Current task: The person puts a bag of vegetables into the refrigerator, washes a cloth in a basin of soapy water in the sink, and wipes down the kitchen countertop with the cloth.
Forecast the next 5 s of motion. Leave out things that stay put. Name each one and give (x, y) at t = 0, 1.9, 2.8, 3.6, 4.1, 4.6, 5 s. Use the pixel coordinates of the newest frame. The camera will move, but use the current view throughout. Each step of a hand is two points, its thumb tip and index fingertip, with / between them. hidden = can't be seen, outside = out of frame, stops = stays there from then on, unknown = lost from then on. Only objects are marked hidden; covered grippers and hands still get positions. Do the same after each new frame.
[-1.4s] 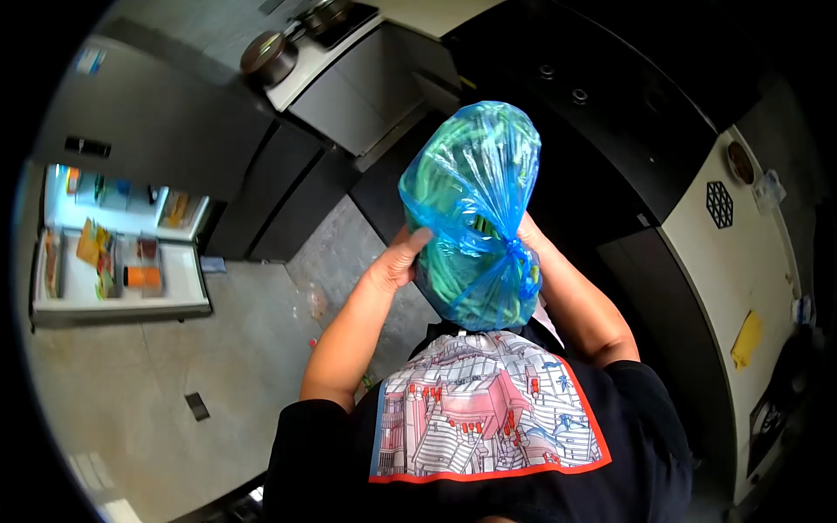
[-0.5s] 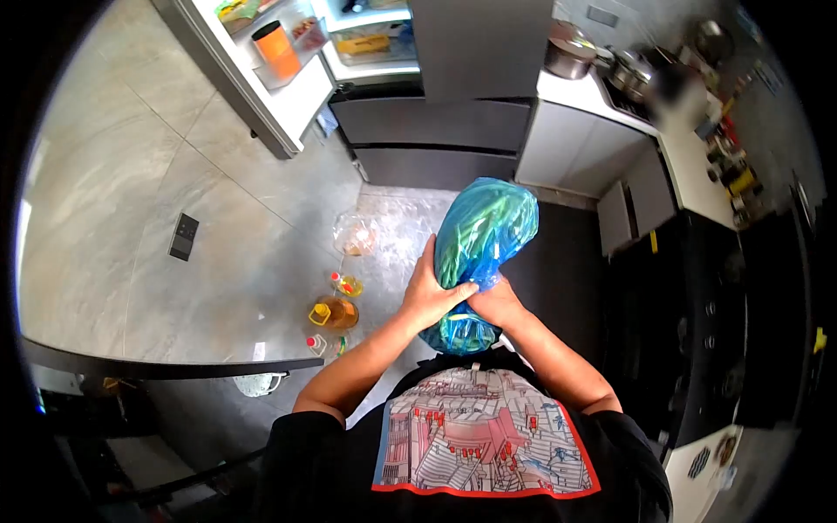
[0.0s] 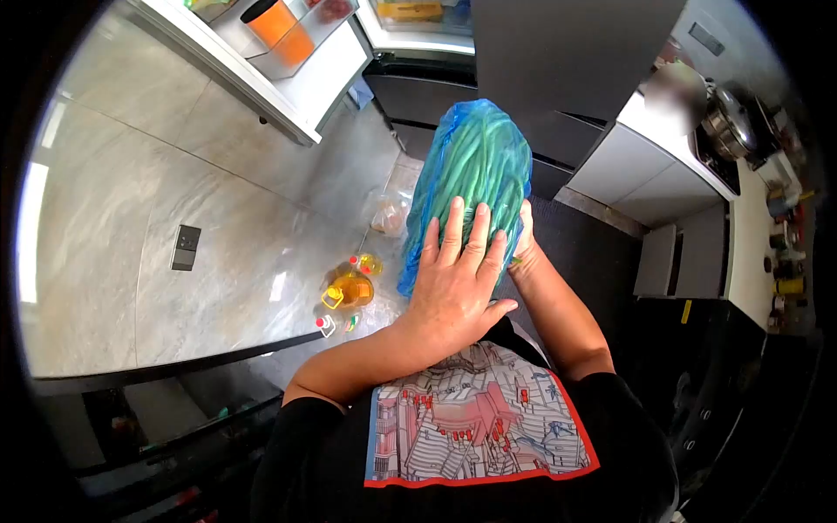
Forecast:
blue plastic bag of green beans: (468, 196) outside outside outside stops
left refrigerator door: (255, 46) (255, 46) (255, 46) (255, 46) (255, 46) outside outside
right refrigerator door: (562, 59) (771, 166) (761, 169) (735, 125) (738, 65) (731, 51) (732, 53)
left hand: (508, 302)/(502, 233) outside outside outside (472, 108)/(472, 115) (297, 135)/(301, 133) (278, 117)/(281, 112)
right hand: (506, 185)/(467, 170) (529, 279)/(533, 277) (546, 241)/(544, 245) (579, 221)/(583, 222) (597, 180)/(627, 179) (617, 179)/(650, 184) (622, 180)/(655, 184)

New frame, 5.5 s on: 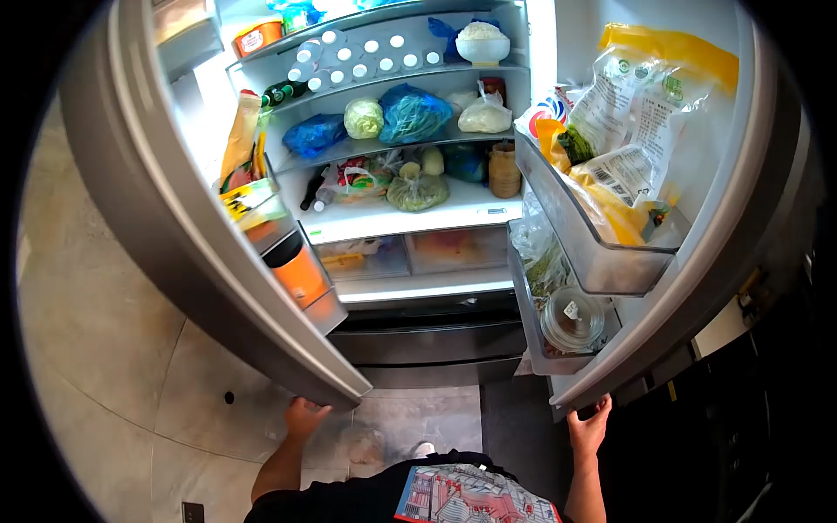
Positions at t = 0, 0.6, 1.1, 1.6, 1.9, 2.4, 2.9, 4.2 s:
left refrigerator door: (190, 222) (250, 179) (255, 151) (301, 228) (301, 228) hidden hidden hidden
right refrigerator door: (654, 203) (669, 202) (633, 226) (501, 158) (501, 158) (501, 158) hidden hidden
left hand: (333, 404)/(318, 399) (387, 327)/(381, 327) (389, 319)/(386, 318) (456, 387)/(458, 387) (471, 326)/(466, 326) (470, 325)/(466, 329) (635, 453)/(635, 451) (707, 518)/(706, 517)
right hand: (574, 407)/(604, 388) (562, 414)/(597, 396) (514, 414)/(542, 395) (503, 433)/(507, 424) (531, 511)/(533, 512) outside unknown

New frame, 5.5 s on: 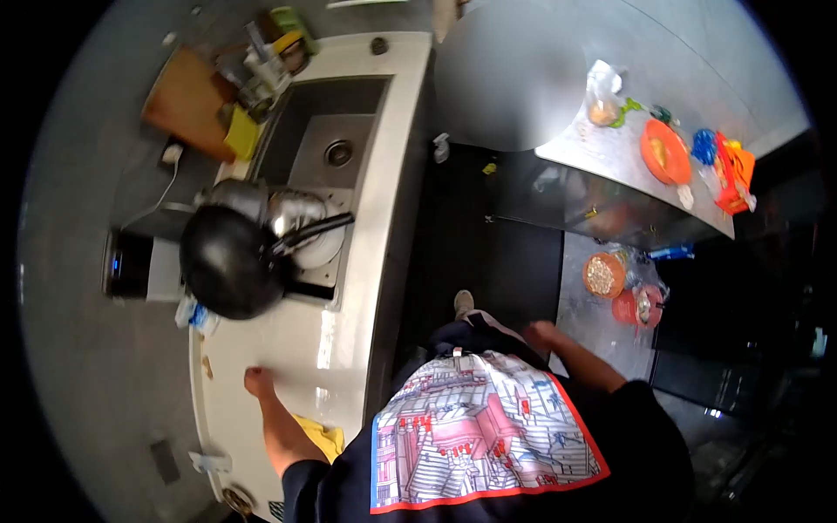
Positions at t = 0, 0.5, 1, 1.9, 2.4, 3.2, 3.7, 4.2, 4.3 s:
yellow cloth: (320, 438) (320, 438) (320, 438) (320, 438) (247, 389) (266, 406) (311, 412) (261, 337) (260, 328)
round metal basin: hidden (299, 204) (299, 204) (299, 204) (299, 204) (299, 204) (286, 237) (282, 235) (282, 231)
left hand: (262, 366)/(260, 365) (270, 373)/(269, 374) (415, 268)/(418, 264) (323, 285)/(318, 277) (252, 354)/(238, 362) (252, 388)/(261, 394) (258, 370)/(258, 365) (204, 268)/(202, 261) (204, 263)/(202, 255)
right hand: (525, 336)/(528, 334) (538, 263)/(537, 265) (438, 237)/(426, 250) (614, 296)/(615, 293) (437, 239)/(438, 238) (266, 184)/(264, 183) (276, 217)/(273, 215) (282, 198)/(277, 196) (284, 194)/(279, 191)

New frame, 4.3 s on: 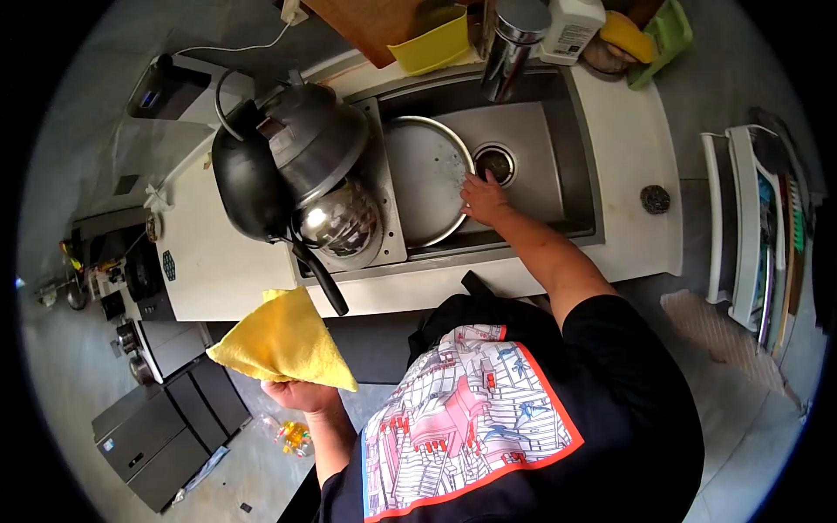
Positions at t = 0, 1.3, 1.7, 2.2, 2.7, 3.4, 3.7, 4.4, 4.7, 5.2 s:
yellow cloth: (282, 345) (436, 201) (458, 186) (458, 196) (464, 208) (458, 202) (452, 184) (440, 203) (460, 203) (453, 193)
round metal basin: (422, 182) (454, 183) stops
left hand: (263, 370)/(267, 332) (442, 213)/(442, 216) (416, 201)/(405, 189) (441, 210)/(443, 192) (430, 190)/(438, 193) (428, 189)/(446, 185) (442, 201)/(426, 184) (421, 187)/(445, 186) (420, 184)/(444, 181) (403, 186)/(432, 183)
right hand: (464, 208)/(466, 191) (470, 182)/(465, 187) (495, 163)/(495, 154) (471, 204)/(464, 172) (461, 203)/(460, 190) (454, 167)/(464, 168) (474, 196)/(473, 178) (411, 225)/(424, 225) (463, 165)/(468, 164) (482, 190)/(486, 184)

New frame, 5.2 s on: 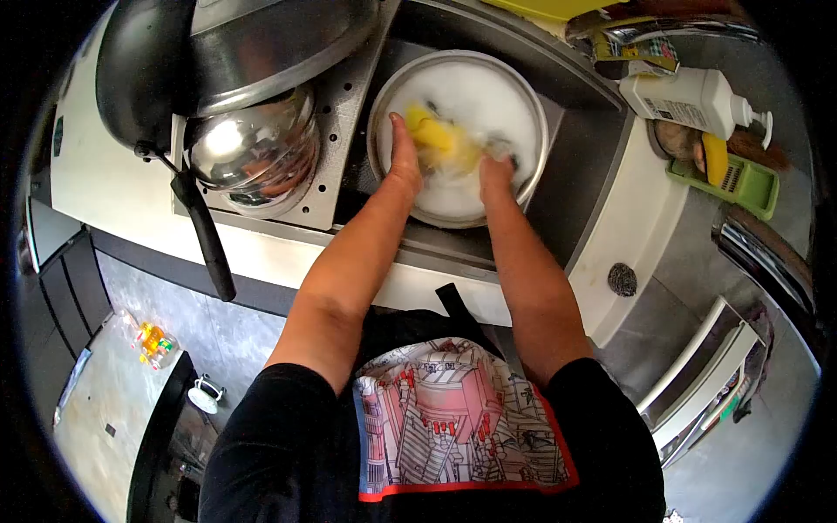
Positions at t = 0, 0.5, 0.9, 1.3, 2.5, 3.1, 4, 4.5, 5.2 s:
yellow cloth: (439, 140) (424, 148) (458, 129) (441, 146) (437, 127) (442, 161) (466, 180) (498, 217) (505, 195)
left hand: (391, 109)/(421, 116) (415, 120)/(434, 127) (415, 110)/(437, 114) (403, 110)/(420, 120) (438, 143)/(417, 123) (428, 145)/(436, 147) (450, 116)/(469, 125) (522, 153)/(523, 200) (497, 298)/(484, 274)
right hand: (475, 152)/(479, 145) (384, 171)/(403, 175) (498, 120)/(499, 116) (475, 153)/(476, 151) (462, 162)/(469, 150) (477, 168)/(472, 158) (492, 188)/(490, 173) (494, 149)/(471, 142) (438, 200)/(434, 205)

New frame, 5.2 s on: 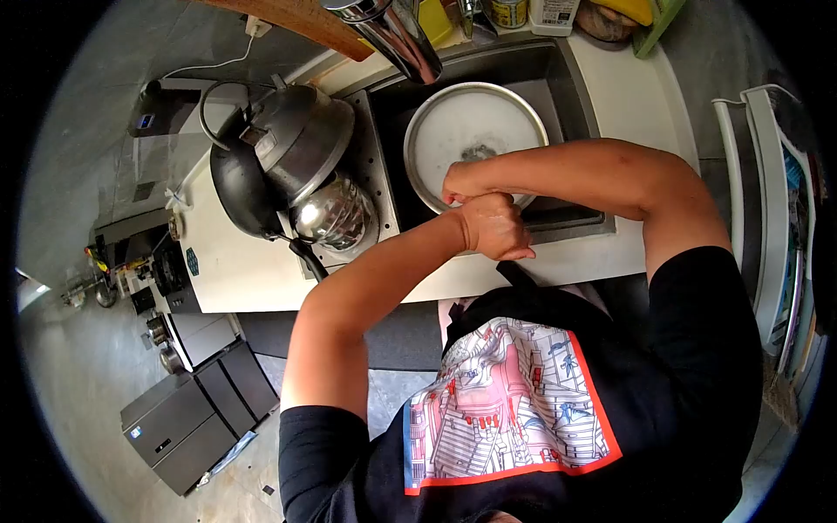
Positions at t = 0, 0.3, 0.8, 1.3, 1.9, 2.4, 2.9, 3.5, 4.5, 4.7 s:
yellow cloth: (467, 167) (466, 161) (488, 165) (527, 198) (514, 293) (579, 283) (550, 255) (533, 262) (472, 263) (423, 268)
left hand: (525, 251)/(506, 235) (498, 219)/(490, 208) (462, 180)/(471, 154) (505, 211)/(517, 184) (512, 277)/(513, 249) (538, 247)/(562, 235) (528, 231)/(544, 197) (514, 241)/(524, 231) (368, 285)/(371, 277) (361, 300)/(361, 294)
right hand: (443, 197)/(446, 203) (474, 138)/(473, 148) (531, 150)/(513, 135) (527, 249)/(548, 220) (539, 298)/(550, 284) (641, 294)/(655, 283) (612, 274)/(621, 249) (572, 296)/(573, 272) (463, 279)/(456, 247) (417, 295)/(403, 264)

